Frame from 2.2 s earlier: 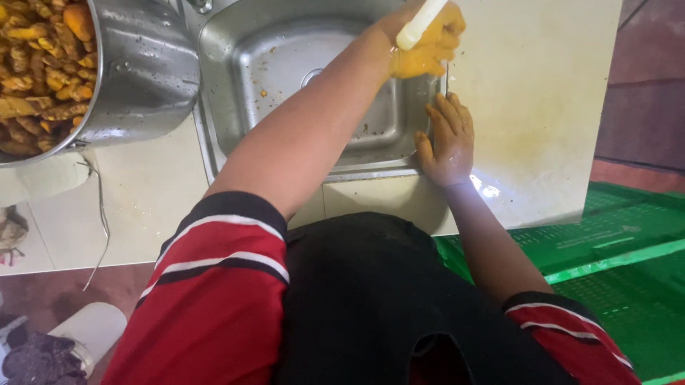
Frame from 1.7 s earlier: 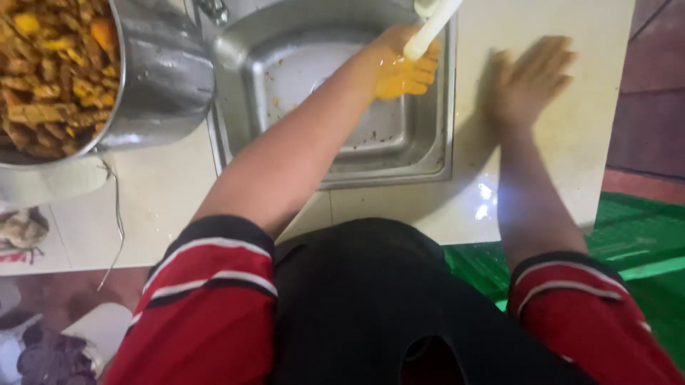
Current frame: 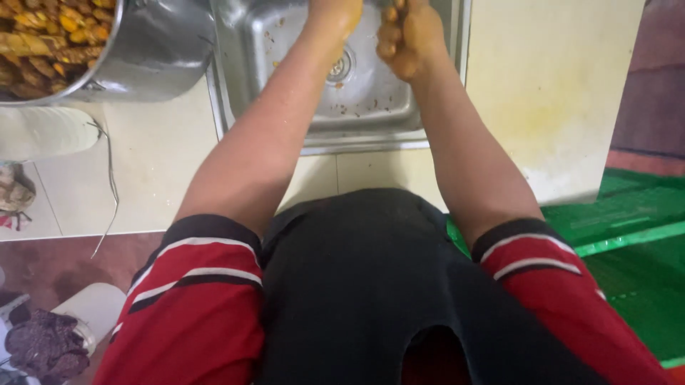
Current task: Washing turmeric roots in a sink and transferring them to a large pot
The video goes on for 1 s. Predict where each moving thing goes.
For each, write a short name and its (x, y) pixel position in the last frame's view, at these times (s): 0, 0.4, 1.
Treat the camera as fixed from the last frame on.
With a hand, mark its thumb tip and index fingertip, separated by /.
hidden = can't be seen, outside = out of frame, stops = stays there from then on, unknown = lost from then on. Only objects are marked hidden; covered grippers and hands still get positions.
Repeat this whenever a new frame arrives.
right hand: outside/(400, 6) (396, 5)/(419, 33) (531, 87)/(515, 95)

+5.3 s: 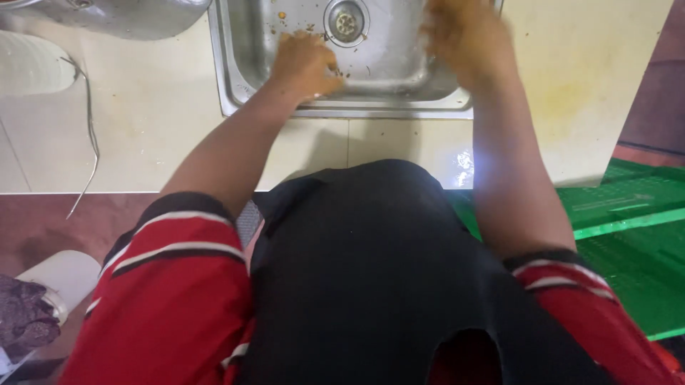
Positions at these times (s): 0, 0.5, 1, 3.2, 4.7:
left hand: (350, 82)/(337, 72) (400, 151)/(410, 92) (445, 40)/(427, 16) outside (174, 58)/(120, 39)

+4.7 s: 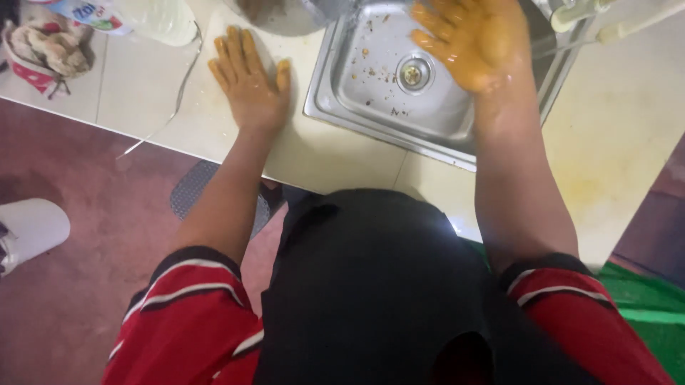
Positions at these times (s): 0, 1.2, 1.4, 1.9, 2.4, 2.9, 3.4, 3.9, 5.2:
left hand: (279, 58)/(242, 29) (316, 73)/(276, 35) (315, 74)/(275, 36) (311, 75)/(274, 37) (307, 79)/(286, 43) (329, 99)/(313, 52) (327, 135)/(296, 83) (410, 161)/(384, 121) (393, 146)/(374, 119)

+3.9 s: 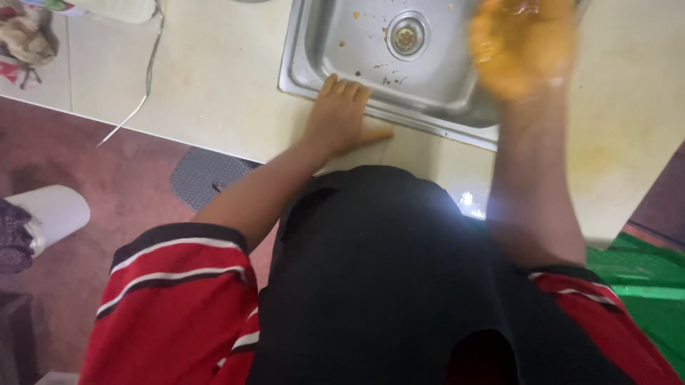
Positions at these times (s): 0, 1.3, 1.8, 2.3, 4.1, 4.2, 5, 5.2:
left hand: (392, 135)/(363, 93) (372, 121)/(353, 91) outside/(494, 18) (398, 57)/(401, 60) (306, 53)/(306, 35) stops

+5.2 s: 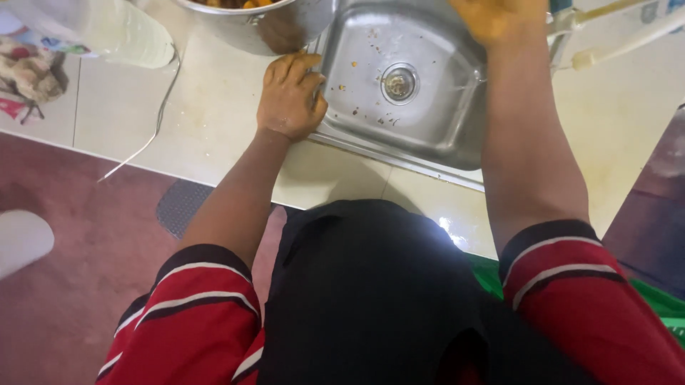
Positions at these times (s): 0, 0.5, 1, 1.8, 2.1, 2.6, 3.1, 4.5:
right hand: outside (517, 65)/(511, 52) (610, 1)/outside (625, 36)/(604, 23) (607, 35)/(579, 32) (526, 60)/(531, 59) (549, 56)/(554, 56) (534, 53)/(536, 56)

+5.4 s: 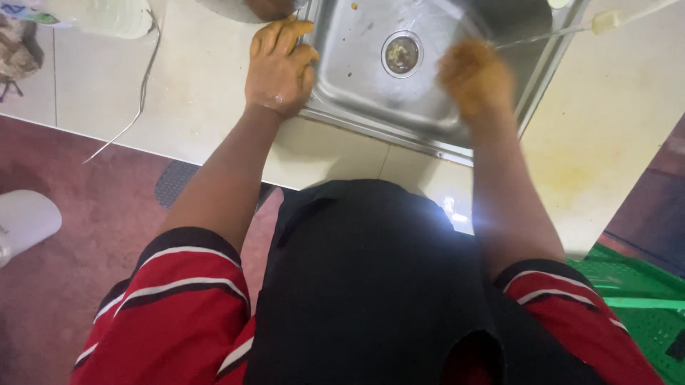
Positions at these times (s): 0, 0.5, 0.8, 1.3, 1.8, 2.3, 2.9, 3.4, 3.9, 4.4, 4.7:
right hand: (473, 45)/(467, 45) (526, 23)/(532, 28) (503, 20)/(502, 31) (436, 86)/(448, 62) (525, 20)/(528, 20) outside (582, 25)/(587, 16) (536, 40)/(520, 40) (558, 5)/(562, 12) (497, 108)/(503, 117) (513, 56)/(503, 62)

